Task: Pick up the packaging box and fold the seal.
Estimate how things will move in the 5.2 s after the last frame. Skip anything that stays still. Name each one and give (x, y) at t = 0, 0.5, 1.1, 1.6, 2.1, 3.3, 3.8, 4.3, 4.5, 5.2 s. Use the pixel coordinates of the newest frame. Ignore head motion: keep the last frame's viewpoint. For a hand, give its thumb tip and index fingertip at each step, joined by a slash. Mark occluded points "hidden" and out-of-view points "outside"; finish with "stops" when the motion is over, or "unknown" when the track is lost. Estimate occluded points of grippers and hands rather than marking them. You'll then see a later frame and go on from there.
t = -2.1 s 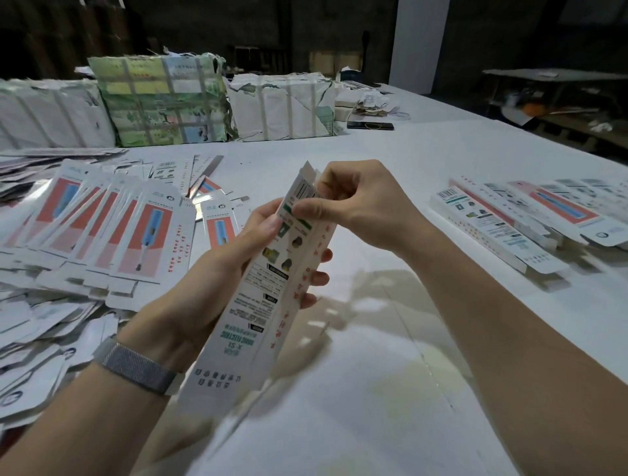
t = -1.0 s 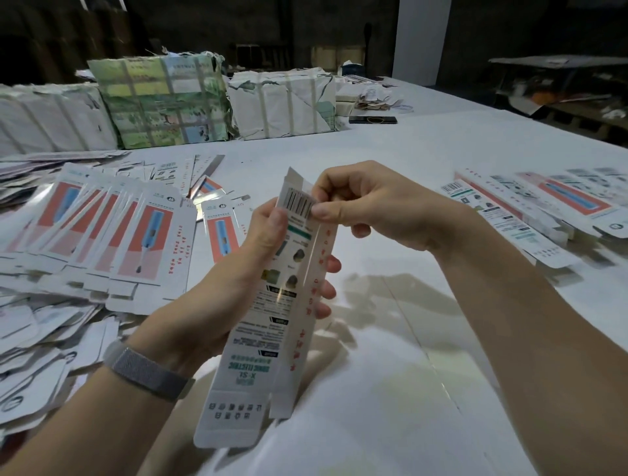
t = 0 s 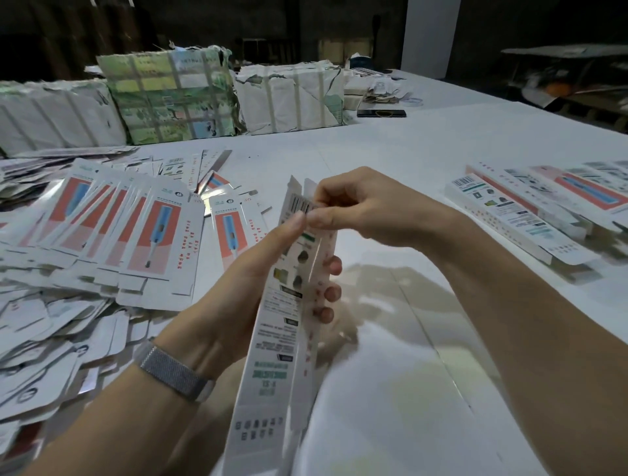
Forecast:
white printed packaging box: (283, 319) (287, 305) (280, 307) (272, 310) (283, 321) (275, 331) (259, 334) (273, 305) (254, 267) (539, 231)
left hand: (365, 204)/(310, 242) (298, 222)/(247, 158) (287, 213)/(275, 178) (291, 217)/(276, 177) (300, 222)/(271, 178) (313, 236)/(294, 174) (295, 225)/(287, 198) (275, 201)/(261, 181) (241, 180)/(239, 155) (285, 264)/(265, 264)
right hand: (308, 219)/(324, 226) (300, 192)/(309, 181) (297, 185)/(285, 189) (298, 195)/(297, 146) (306, 190)/(308, 196) (310, 197)/(312, 206) (309, 198)/(300, 202) (288, 191)/(280, 170) (258, 241)/(258, 166) (457, 186)/(447, 169)

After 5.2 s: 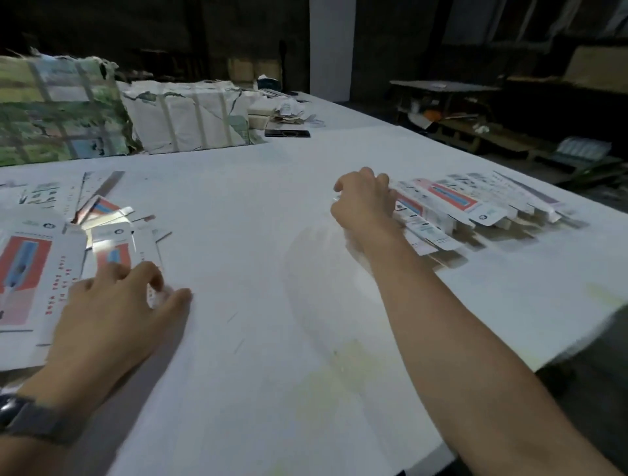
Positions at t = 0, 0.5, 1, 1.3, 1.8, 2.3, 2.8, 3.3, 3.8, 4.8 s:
white printed packaging box: (404, 236) (359, 234) stops
white printed packaging box: (113, 255) (162, 269) (165, 254) (146, 275) (139, 309) (148, 348) (156, 348) (136, 344) (133, 348) (121, 372)
left hand: (185, 292)/(162, 295) (168, 291)/(162, 237) (182, 265)/(166, 211) (150, 308)/(159, 209) (136, 239)/(173, 220) (136, 222)/(198, 247) (172, 233)/(156, 196) (145, 227)/(144, 206) (152, 231)/(153, 212) (172, 249)/(165, 199)
right hand: (346, 200)/(338, 186) (188, 251)/(179, 225) (207, 187)/(235, 149) (193, 208)/(194, 173) (178, 229)/(173, 190) (190, 219)/(192, 233) (200, 203)/(213, 223) (171, 226)/(156, 202) (175, 231)/(182, 161) (199, 213)/(192, 223)

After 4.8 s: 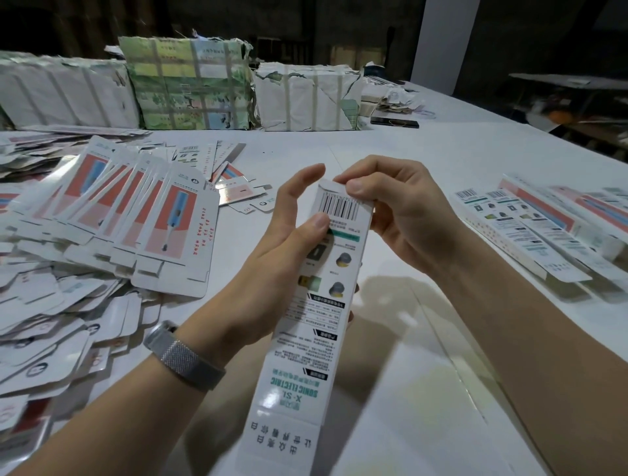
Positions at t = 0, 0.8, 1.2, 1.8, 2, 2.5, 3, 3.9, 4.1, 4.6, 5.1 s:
white printed packaging box: (312, 319) (299, 309) (299, 312) (305, 307) (319, 284) (417, 242) (546, 252) (507, 241) stops
white printed packaging box: (178, 222) (178, 222) (178, 222) (178, 222) (178, 222) (178, 222) (178, 222) (211, 212) (205, 218) (261, 173) (316, 212)
left hand: (323, 215)/(327, 164) (297, 197)/(303, 174) (298, 199)/(307, 174) (295, 196)/(305, 184) (286, 186)/(288, 167) (295, 202)/(289, 167) (253, 249)/(242, 223) (229, 252)/(221, 220) (223, 251)/(205, 194) (232, 203)/(233, 164) (332, 226)/(326, 170)
right hand: (346, 185)/(343, 193) (330, 190)/(308, 178) (331, 190)/(311, 186) (321, 188)/(311, 189) (310, 186)/(309, 156) (385, 180)/(390, 166) (466, 201)/(454, 189) (316, 238)/(305, 233) (311, 244)/(305, 234) (298, 231)/(300, 200) (336, 184)/(323, 161)

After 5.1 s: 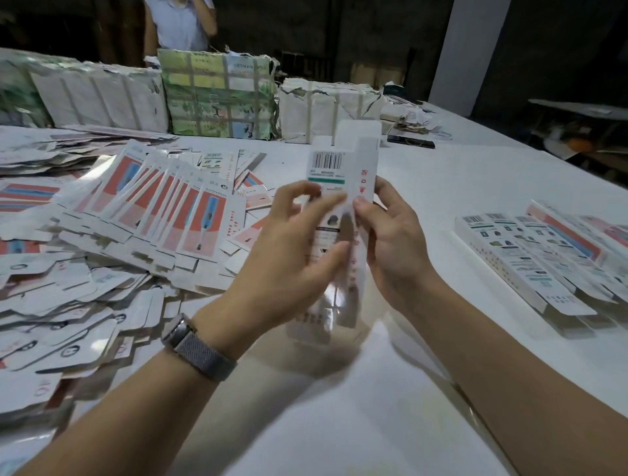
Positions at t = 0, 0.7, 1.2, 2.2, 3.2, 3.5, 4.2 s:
white printed packaging box: (336, 226) (316, 262) (304, 294) (327, 309) (329, 323) (327, 341) (322, 330)
left hand: (350, 240)/(347, 187) (321, 209)/(343, 186) (300, 194)/(341, 211) (342, 214)/(323, 180) (325, 210)/(323, 182) (359, 236)/(344, 192) (345, 223)/(348, 209)
right hand: (354, 200)/(343, 178) (351, 202)/(344, 158) (324, 215)/(330, 207) (341, 196)/(361, 185) (350, 198)/(344, 215) (358, 221)/(351, 224) (377, 209)/(350, 212)

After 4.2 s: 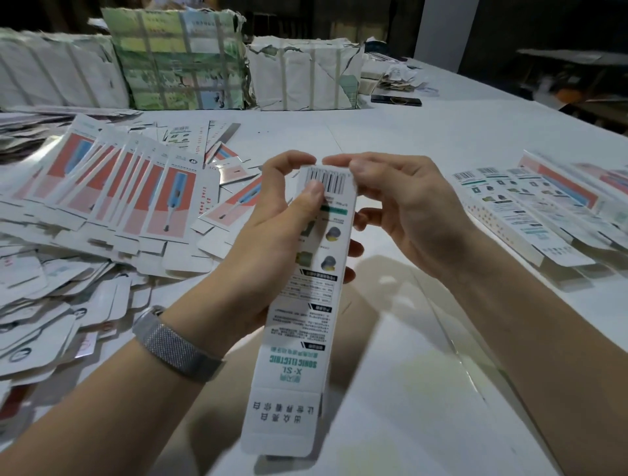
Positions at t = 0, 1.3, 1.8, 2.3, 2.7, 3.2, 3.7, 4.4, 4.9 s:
white printed packaging box: (304, 304) (467, 220) (518, 224) stops
white printed packaging box: (235, 206) (235, 206) (276, 189) (327, 221) (302, 239) (296, 276) (288, 284) (309, 283) (322, 290)
left hand: (320, 184)/(321, 167) (270, 240)/(269, 211) (245, 212)/(262, 185) (324, 227)/(329, 193) (302, 179)/(337, 185) (289, 185)/(344, 208) (353, 169)/(353, 200) (306, 178)/(310, 146) (318, 183)/(317, 144)
right hand: (356, 166)/(326, 172) (451, 206)/(442, 200) (430, 173)/(421, 159) (335, 188)/(371, 126) (301, 214)/(324, 144) (317, 193)/(321, 160) (329, 189)/(346, 196) (337, 172)/(349, 142) (348, 184)/(352, 166)

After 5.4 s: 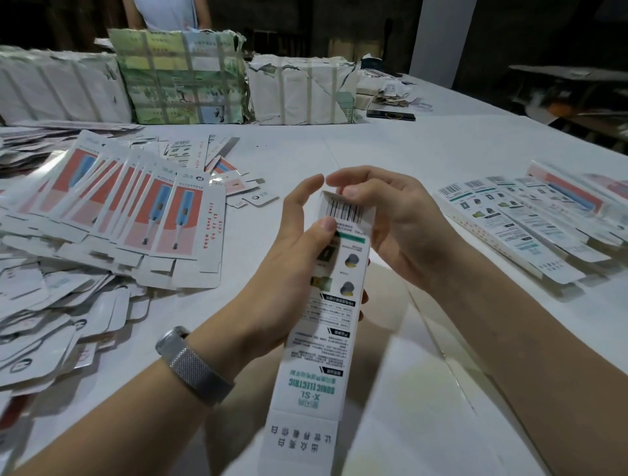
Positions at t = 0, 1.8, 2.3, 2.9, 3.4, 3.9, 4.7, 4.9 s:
white printed packaging box: (322, 324) (312, 323) (311, 307) (492, 198) (547, 220) stops
white printed packaging box: (185, 221) (185, 221) (185, 221) (185, 221) (198, 204) (265, 173) (296, 288) (292, 300)
left hand: (328, 214)/(330, 172) (327, 208)/(344, 193) (307, 184)/(316, 159) (295, 207)/(308, 182) (238, 241)/(220, 221) (244, 207)/(259, 151) (322, 209)/(330, 220) (281, 187)/(322, 218)
right hand: (343, 195)/(327, 191) (360, 192)/(347, 204) (334, 183)/(323, 168) (467, 146)/(479, 110) (476, 168)/(459, 147) (317, 218)/(310, 181) (317, 208)/(316, 183) (310, 217)/(314, 196)

